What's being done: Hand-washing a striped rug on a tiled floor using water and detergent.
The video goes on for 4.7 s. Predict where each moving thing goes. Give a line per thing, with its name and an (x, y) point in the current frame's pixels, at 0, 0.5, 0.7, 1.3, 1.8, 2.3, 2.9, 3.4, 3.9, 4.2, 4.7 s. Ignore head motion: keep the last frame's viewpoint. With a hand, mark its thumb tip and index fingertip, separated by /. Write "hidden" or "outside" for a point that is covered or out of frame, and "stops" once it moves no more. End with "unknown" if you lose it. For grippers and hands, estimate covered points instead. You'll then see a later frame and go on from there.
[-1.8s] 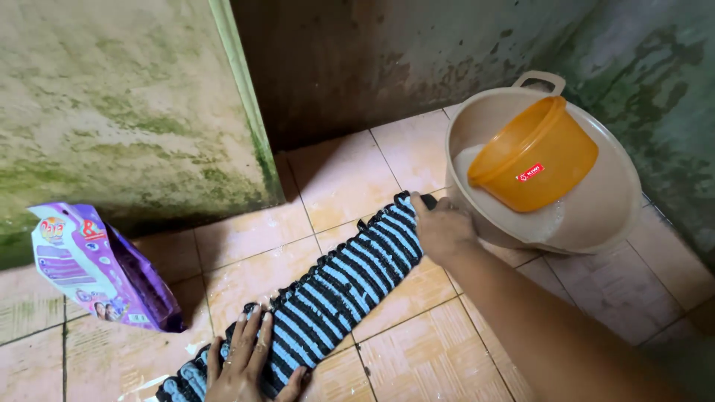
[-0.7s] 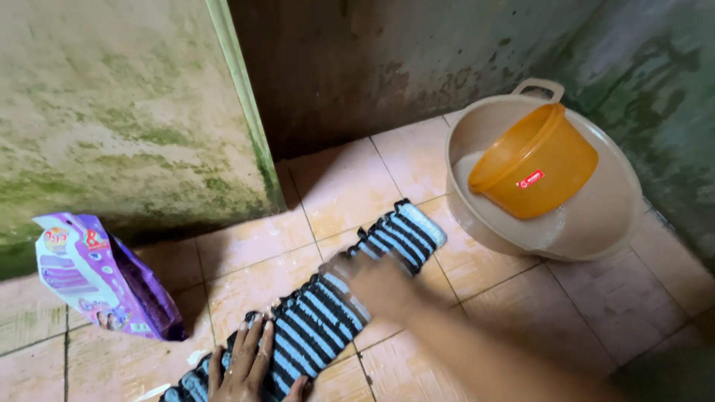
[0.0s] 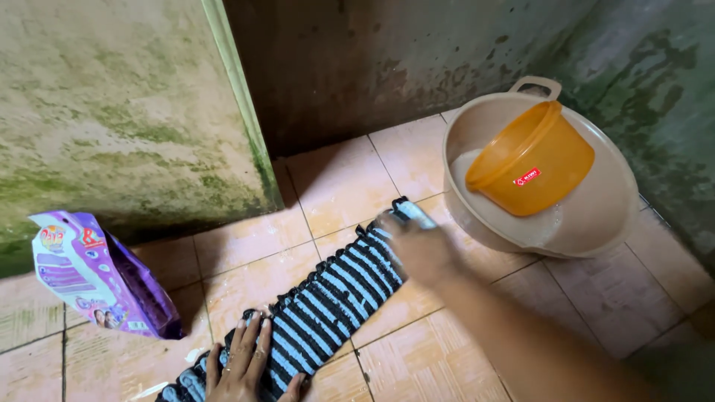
black scrub brush: (400, 228) (306, 325) (418, 220) (378, 245) (308, 315) (311, 302) (365, 258) (417, 221) (386, 246) (374, 266) (422, 219)
right hand: (392, 243)/(386, 217) (319, 357)/(286, 316) (406, 238)/(403, 208) (375, 267)/(363, 236) (319, 336)/(293, 302) (306, 341)/(306, 286) (348, 287)/(363, 248) (405, 244)/(404, 208) (385, 262)/(372, 234) (371, 286)/(374, 261) (415, 232)/(420, 202)

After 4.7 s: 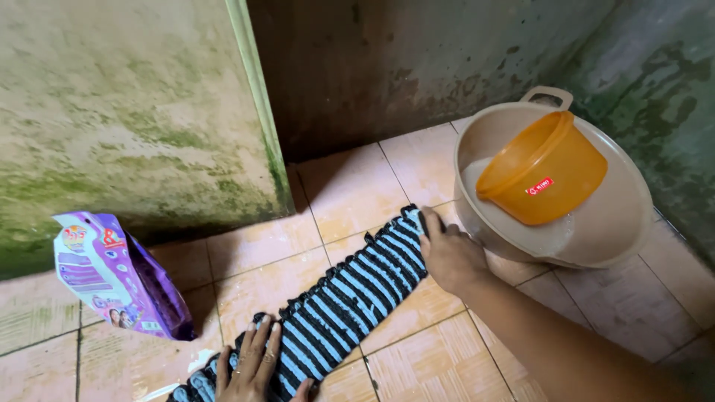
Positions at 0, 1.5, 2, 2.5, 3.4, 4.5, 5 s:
blue and black striped rug: (330, 315) (321, 323) (332, 322) (342, 317) (332, 309) (330, 300) (329, 304)
black scrub brush: (431, 226) hidden hidden (489, 286) (462, 262) (298, 337) (368, 246)
right hand: (423, 239)/(429, 209) (438, 255)/(429, 240) (441, 253)/(433, 232) (440, 233)/(437, 208) (465, 281)/(474, 260) (300, 349)/(293, 316) (354, 271)/(346, 248)

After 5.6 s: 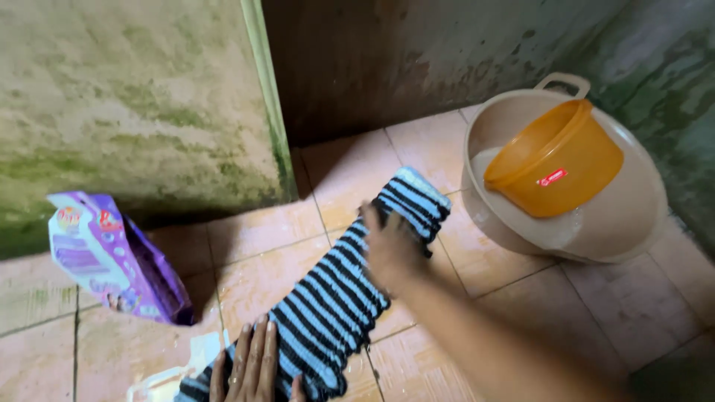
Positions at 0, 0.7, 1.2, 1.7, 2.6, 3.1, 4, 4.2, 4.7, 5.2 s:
black scrub brush: (380, 220) (387, 236) (416, 214) (386, 254) (365, 260) (422, 216) (295, 327) (356, 252) (302, 327) (352, 251)
right hand: (359, 246)/(358, 215) (377, 263)/(367, 231) (402, 233)/(403, 210) (370, 246)/(398, 267) (351, 278)/(346, 237) (417, 235)/(415, 202) (302, 344)/(285, 297) (363, 267)/(346, 246) (309, 356)/(274, 325) (339, 269)/(338, 242)

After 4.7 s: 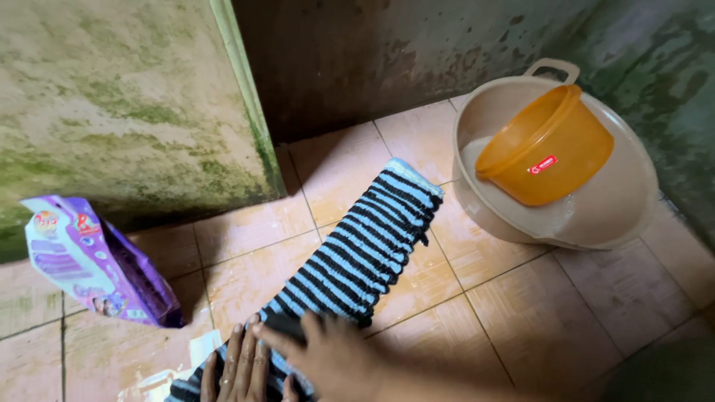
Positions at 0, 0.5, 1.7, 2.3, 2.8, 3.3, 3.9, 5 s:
blue and black striped rug: (328, 284) (310, 293) (309, 298) (313, 298) (317, 293) (315, 281) (320, 290) (318, 291)
black scrub brush: (287, 329) (335, 251) (381, 187) (389, 185) (356, 213) (273, 308) (292, 324) (392, 223)
right hand: (295, 359)/(258, 328) (325, 270)/(323, 243) (371, 210)/(360, 192) (379, 204)/(367, 187) (354, 227)/(330, 210) (292, 330)/(251, 306) (318, 334)/(283, 295) (371, 246)/(364, 213)

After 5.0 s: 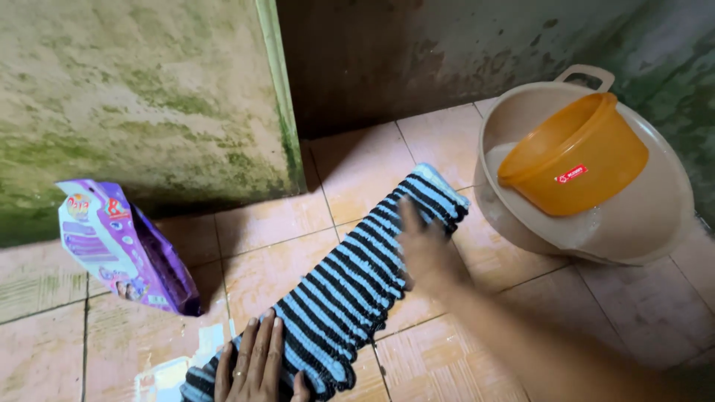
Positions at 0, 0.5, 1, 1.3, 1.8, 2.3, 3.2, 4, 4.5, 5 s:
blue and black striped rug: (341, 286) (341, 288) (343, 291) (344, 285) (307, 314) (351, 270) (352, 278) (355, 282) (353, 283) (355, 276)
black scrub brush: (418, 221) (443, 226) (451, 206) (463, 220) (489, 254) (489, 254) (489, 254) (446, 230) (390, 160) (467, 161)
left hand: (297, 374)/(272, 320) (299, 372)/(273, 325) (299, 375)/(275, 326) (305, 358)/(278, 318) (338, 261)/(336, 270) (362, 207)/(359, 208) (256, 333)/(247, 335) (322, 359)/(301, 312) (304, 373)/(286, 332) (307, 360)/(287, 323)
right hand: (395, 243)/(389, 210) (430, 254)/(424, 215) (437, 227)/(442, 183) (419, 219)/(445, 188) (392, 325)/(380, 283) (360, 303)/(363, 288) (413, 275)/(393, 240) (436, 236)/(448, 203) (369, 173)/(397, 143) (459, 160)/(471, 142)

